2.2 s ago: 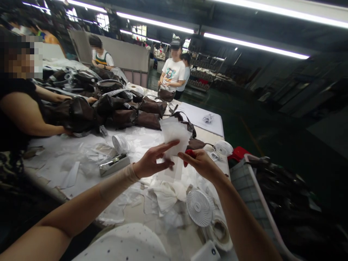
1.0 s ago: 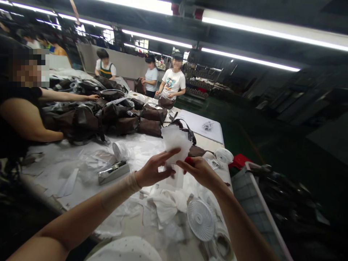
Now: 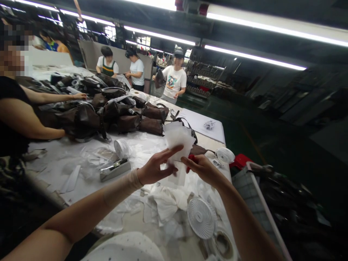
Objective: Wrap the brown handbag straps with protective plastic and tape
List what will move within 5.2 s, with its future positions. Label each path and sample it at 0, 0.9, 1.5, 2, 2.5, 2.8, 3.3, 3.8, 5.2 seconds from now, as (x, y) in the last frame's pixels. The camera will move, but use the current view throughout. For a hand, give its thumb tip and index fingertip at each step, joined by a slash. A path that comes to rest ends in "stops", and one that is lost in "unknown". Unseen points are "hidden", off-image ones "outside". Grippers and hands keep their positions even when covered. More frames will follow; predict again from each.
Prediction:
right hand: (181, 159)/(187, 172) (183, 159)/(188, 172) (187, 161)/(191, 167) (185, 159)/(189, 166) (185, 161)/(190, 167) (187, 161)/(190, 168) (188, 161)/(191, 167) (189, 161)/(194, 167) (183, 161)/(187, 165)

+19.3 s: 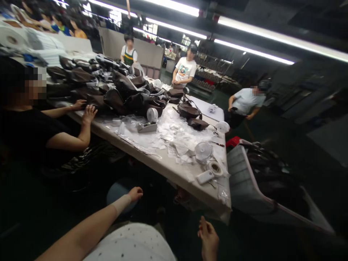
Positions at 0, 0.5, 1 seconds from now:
right hand: (203, 218)/(201, 222) (204, 185)/(200, 192) (207, 173)/(206, 177)

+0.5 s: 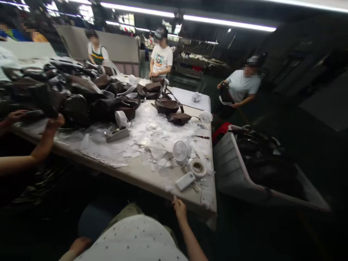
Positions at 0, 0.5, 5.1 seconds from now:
right hand: (176, 197)/(174, 205) (181, 179)/(183, 183) (137, 116)/(139, 119)

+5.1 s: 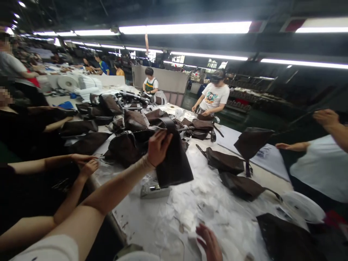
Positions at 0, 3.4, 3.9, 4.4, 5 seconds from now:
brown handbag: (173, 158) (182, 245) (186, 252) (188, 249) (184, 233)
left hand: (171, 136)/(172, 135) (170, 218)/(169, 205) (172, 226)/(176, 212) (175, 236)/(180, 232) (166, 230)/(170, 227)
right hand: (209, 229)/(204, 217) outside outside (218, 224)/(215, 224) (193, 204)/(196, 203)

